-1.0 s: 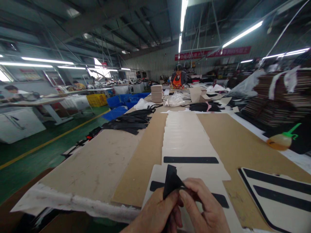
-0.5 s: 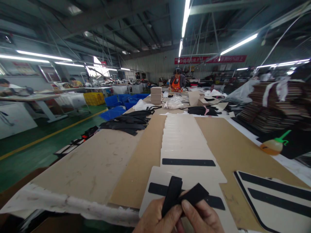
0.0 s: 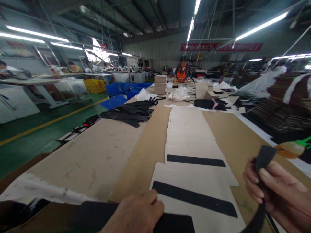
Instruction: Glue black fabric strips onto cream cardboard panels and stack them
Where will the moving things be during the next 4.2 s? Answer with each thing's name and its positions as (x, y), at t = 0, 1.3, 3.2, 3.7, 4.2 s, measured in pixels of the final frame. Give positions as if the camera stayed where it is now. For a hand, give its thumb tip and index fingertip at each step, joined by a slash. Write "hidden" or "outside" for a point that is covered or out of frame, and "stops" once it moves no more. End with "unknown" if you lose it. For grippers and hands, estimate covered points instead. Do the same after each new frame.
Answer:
black fabric strip: (261, 204) (171, 170) (186, 179) (184, 177) (188, 176)
right hand: (253, 171)/(246, 166) (172, 173)/(168, 167) (231, 191)/(232, 186) (226, 181)/(226, 175) (227, 183)/(219, 180)

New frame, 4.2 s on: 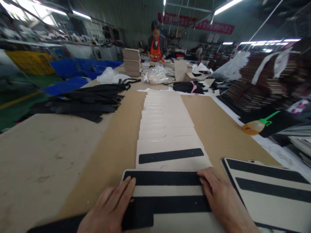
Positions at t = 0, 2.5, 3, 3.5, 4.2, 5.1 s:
bunch of black fabric strips: hidden (120, 186) (122, 221) (128, 231) (148, 223) (136, 218)
black fabric strip: hidden hidden hidden hidden (162, 211) (157, 229)
cream cardboard panel with black back: (171, 159) (171, 159) (173, 183) (169, 210) stops

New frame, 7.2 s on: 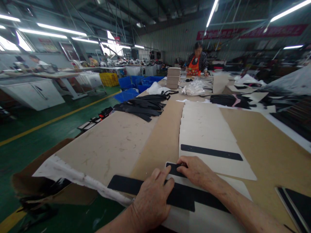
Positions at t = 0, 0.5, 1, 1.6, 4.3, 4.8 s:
black fabric strip: (179, 171) (210, 179) (200, 177) (199, 175) (202, 178) outside
cream cardboard panel with black back: (205, 207) (205, 207) (205, 207) (205, 207) (201, 197) outside
left hand: (164, 202)/(173, 181) (162, 200)/(172, 177) (160, 194)/(171, 175) (159, 195)/(170, 176) unknown
right hand: (178, 168)/(177, 169) (223, 182)/(211, 168) (238, 183)/(232, 175) (237, 180)/(234, 176) (254, 216)/(253, 190) outside

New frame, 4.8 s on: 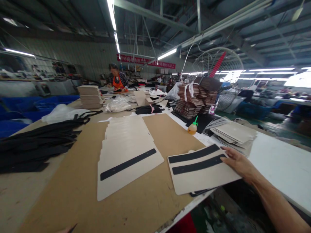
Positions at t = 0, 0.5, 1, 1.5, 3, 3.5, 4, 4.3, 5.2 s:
bunch of black fabric strips: hidden (94, 205) outside outside hidden hidden hidden (111, 204) outside
black fabric strip: hidden hidden hidden hidden hidden hidden (131, 204) (123, 214) (116, 221)
cream cardboard panel with black back: (202, 170) (211, 169) (201, 168) stops
cream cardboard panel with black back: (130, 168) (130, 168) (131, 188) outside stops
right hand: (219, 157)/(219, 148) (192, 161)/(190, 153) (161, 197)/(161, 182) (121, 222)/(117, 215) unknown

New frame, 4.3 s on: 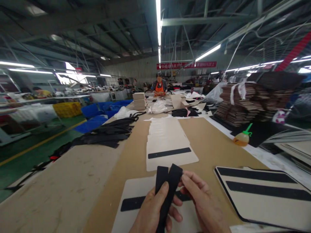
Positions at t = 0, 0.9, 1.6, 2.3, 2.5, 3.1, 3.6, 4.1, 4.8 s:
bunch of black fabric strips: (161, 181) (156, 201) (150, 198) outside outside outside outside outside (85, 232)
black fabric strip: (169, 193) (168, 193) (164, 189) (163, 180) (148, 183) (139, 187) (140, 187) (141, 186) (159, 184)
left hand: (171, 181)/(178, 189) (174, 210)/(174, 214) (165, 202)/(169, 209) (124, 212)/(135, 200) (124, 218)/(134, 202) (123, 223)/(133, 193) (125, 222)/(133, 193) (125, 220)/(133, 192) (122, 216)/(132, 191)
right hand: (183, 176)/(177, 179) (167, 170)/(166, 178) (165, 177)/(162, 180) (156, 174)/(157, 181) (144, 178)/(145, 185) (139, 183)/(138, 185) (140, 184)/(139, 186) (139, 184)/(139, 184) (183, 177)/(184, 176)

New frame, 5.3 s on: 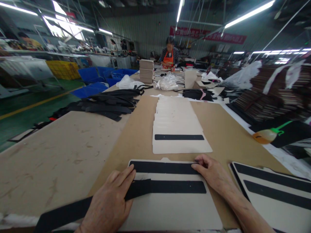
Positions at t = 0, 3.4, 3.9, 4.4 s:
bunch of black fabric strips: (83, 207) (154, 148) (149, 171) (142, 221)
cream cardboard panel: (180, 140) (180, 140) (181, 160) (182, 220)
left hand: (124, 194)/(135, 171) (154, 151)/(156, 149) (144, 179)/(151, 161) (166, 183)/(171, 189)
right hand: (195, 164)/(197, 165) (231, 194)/(220, 182) (207, 183)/(204, 176) (205, 199)/(193, 205)

